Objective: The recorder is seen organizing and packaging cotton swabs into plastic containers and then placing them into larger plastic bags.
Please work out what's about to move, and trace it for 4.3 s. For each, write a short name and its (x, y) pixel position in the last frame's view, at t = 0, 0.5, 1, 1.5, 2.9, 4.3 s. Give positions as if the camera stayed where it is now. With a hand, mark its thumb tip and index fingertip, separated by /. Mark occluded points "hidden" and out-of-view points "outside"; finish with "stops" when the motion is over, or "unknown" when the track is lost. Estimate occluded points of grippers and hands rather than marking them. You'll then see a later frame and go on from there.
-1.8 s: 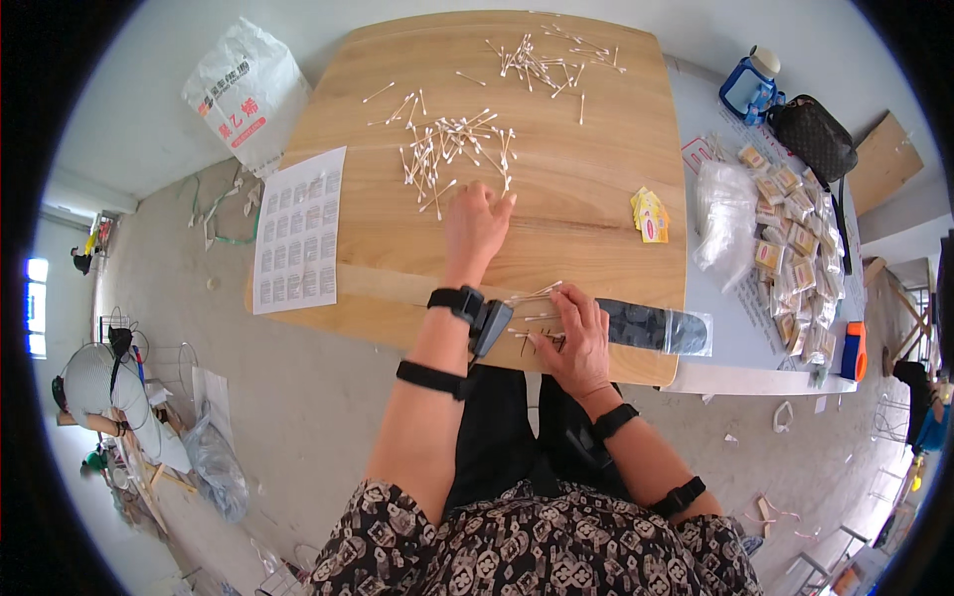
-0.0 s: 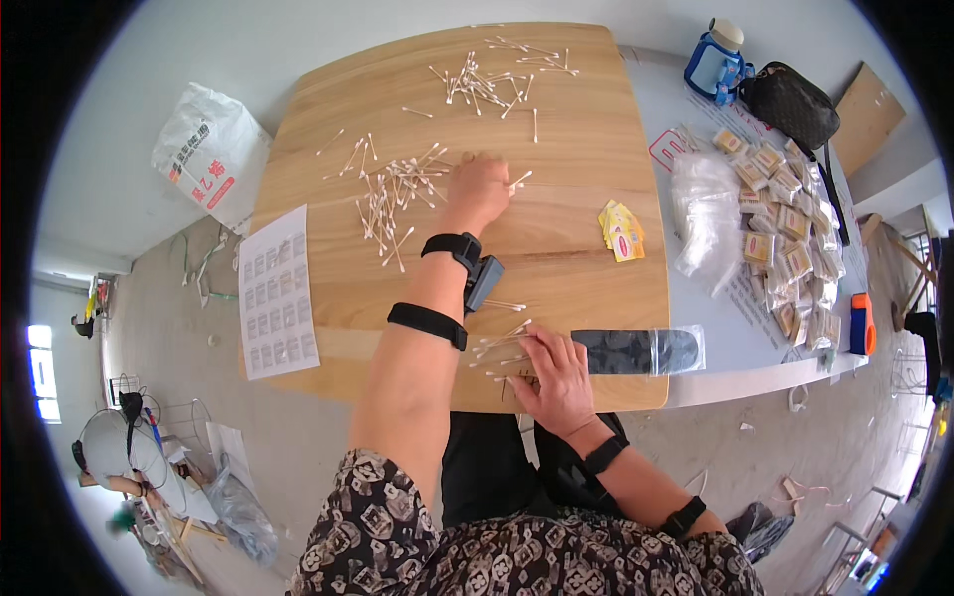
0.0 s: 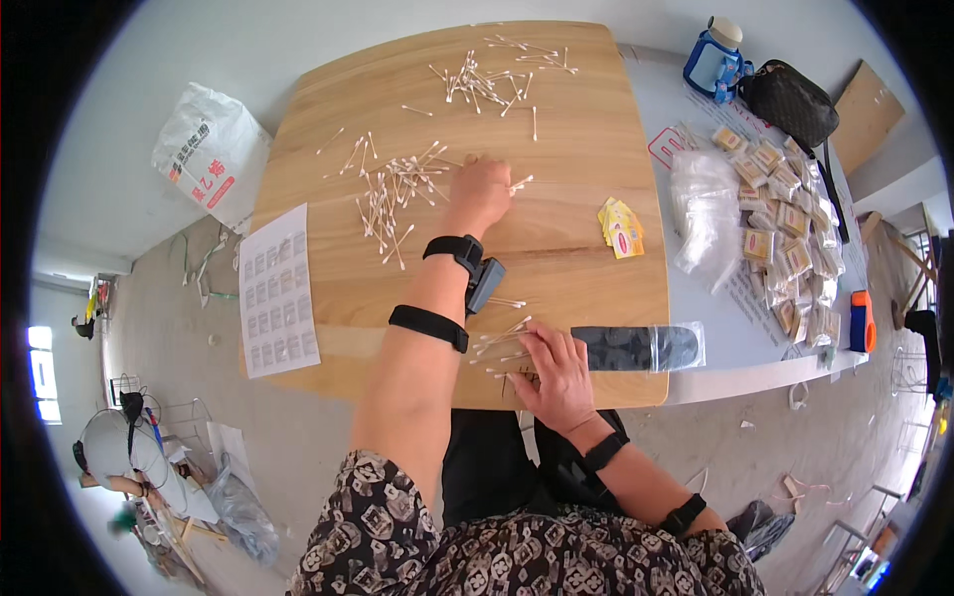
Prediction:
bunch of cotton swabs: (504, 346) (510, 328) (516, 315) (525, 329) (539, 339) (557, 322)
left hand: (508, 188)/(501, 187) (502, 304)/(498, 299) (528, 319)/(500, 270) (509, 303)/(510, 296) (527, 345)/(520, 311) (567, 354)/(536, 299)
right hand: (520, 377)/(527, 337) (519, 364)/(531, 323) (557, 336)/(564, 309) (556, 335)/(564, 309) (564, 325)/(568, 307) (598, 302)/(583, 282)

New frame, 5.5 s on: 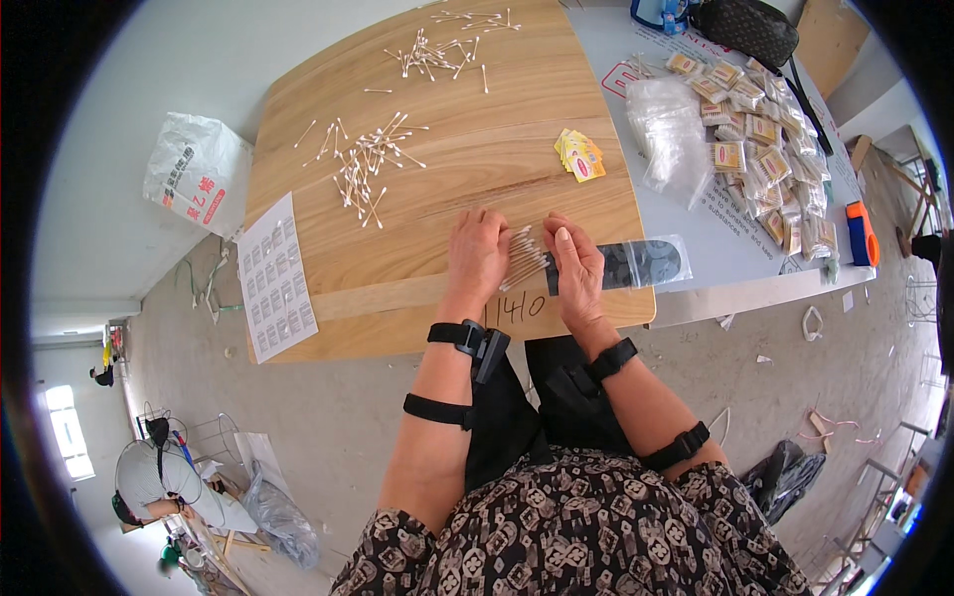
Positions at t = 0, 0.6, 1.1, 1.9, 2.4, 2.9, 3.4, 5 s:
bunch of cotton swabs: (523, 256) (522, 257) (524, 266) (537, 266) (529, 267) (532, 266) (531, 267) (560, 264)
left hand: (506, 233)/(503, 229) (499, 231)/(501, 226) (488, 255)/(470, 232) (541, 298)/(513, 256) (512, 265)/(501, 243) (522, 264)/(518, 248) (524, 257)/(520, 239) (559, 281)/(539, 237)
right hand: (561, 230)/(549, 218) (559, 229)/(548, 218) (562, 233)/(547, 215) (578, 230)/(565, 212) (548, 276)/(547, 268) (549, 277)/(548, 271) (549, 276)/(549, 264) (613, 225)/(590, 210)

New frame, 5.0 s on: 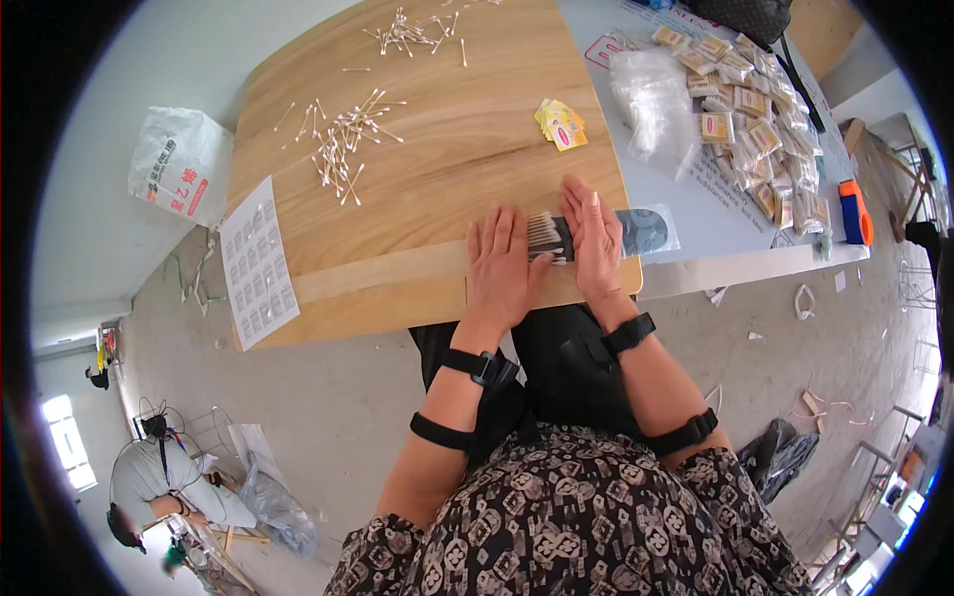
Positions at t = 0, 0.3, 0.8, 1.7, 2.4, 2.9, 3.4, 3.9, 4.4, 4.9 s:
left hand: (539, 253)/(517, 209) (494, 239)/(474, 206) (538, 246)/(499, 199) (561, 280)/(521, 224) (560, 287)/(531, 226) stops
right hand: (592, 194)/(569, 180) (580, 213)/(567, 191) (578, 219)/(577, 196) (570, 240)/(566, 225) (565, 262)/(559, 222) (561, 260)/(560, 219) (571, 257)/(567, 248) stops

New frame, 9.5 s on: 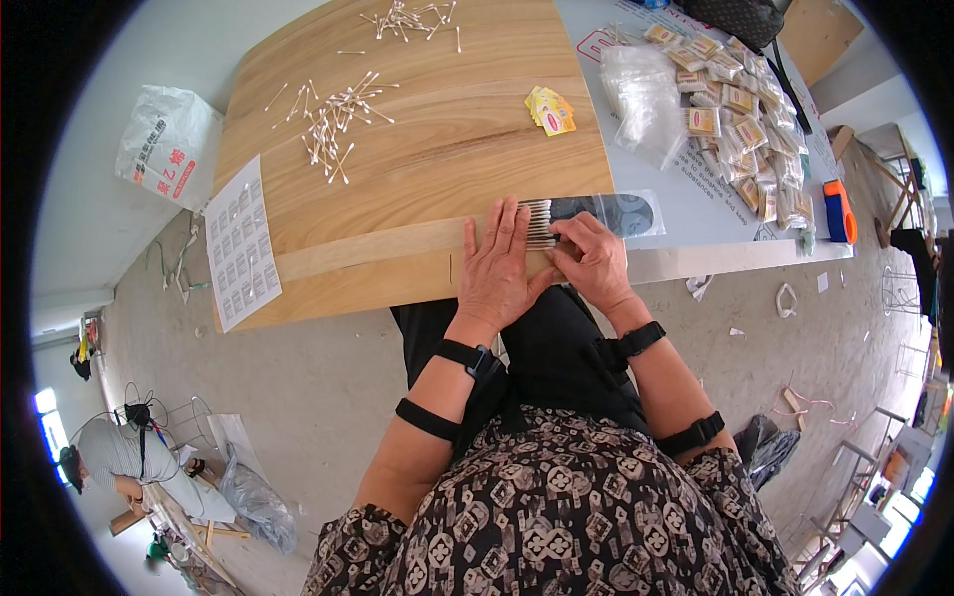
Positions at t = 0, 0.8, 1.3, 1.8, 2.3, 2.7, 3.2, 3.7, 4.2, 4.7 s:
bunch of cotton swabs: (535, 222) (535, 223) (535, 222) (535, 223) (535, 221) (535, 222) (535, 223) (534, 222) (539, 222) (562, 214)
right hand: (555, 251)/(555, 228) (554, 256)/(557, 238) (553, 256)/(558, 234) (552, 256)/(558, 237) (551, 253)/(555, 225) (550, 251)/(554, 226) (549, 252)/(554, 215) (548, 244)/(554, 203) (574, 188)/(564, 170) (583, 228)/(583, 189)

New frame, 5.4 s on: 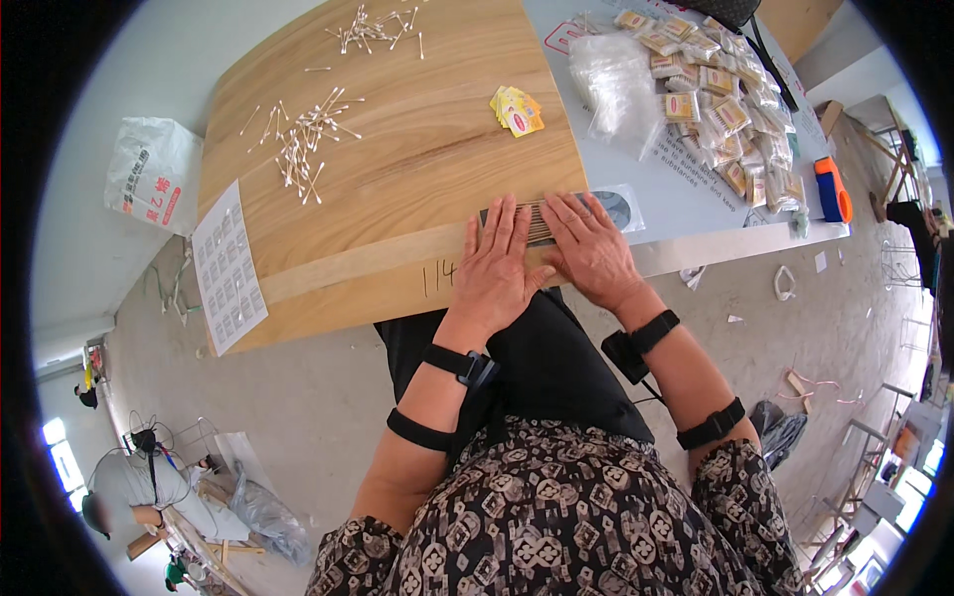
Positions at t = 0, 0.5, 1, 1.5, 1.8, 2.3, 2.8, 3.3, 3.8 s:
bunch of cotton swabs: (537, 222) (539, 219) (547, 217) (565, 216) (579, 215) (572, 218) stops
small clear plastic bag: (620, 209) (607, 204) (630, 205) (580, 213) (592, 214) (597, 216) (591, 217) stops
left hand: (550, 265)/(524, 208) (547, 264)/(523, 207) (555, 267)/(533, 207) (572, 265)/(553, 204) (595, 260)/(571, 202) (553, 202)/(523, 173) (558, 199)/(528, 170) (507, 128)/(494, 111) (500, 132)/(488, 129)
right hand: (550, 256)/(547, 207) (580, 230)/(593, 202) (576, 218)/(577, 217) (580, 213)/(589, 210) (596, 203)/(603, 200) (609, 199)/(600, 205) (599, 199)/(593, 203) (616, 207)/(600, 218) (612, 204)/(600, 214)

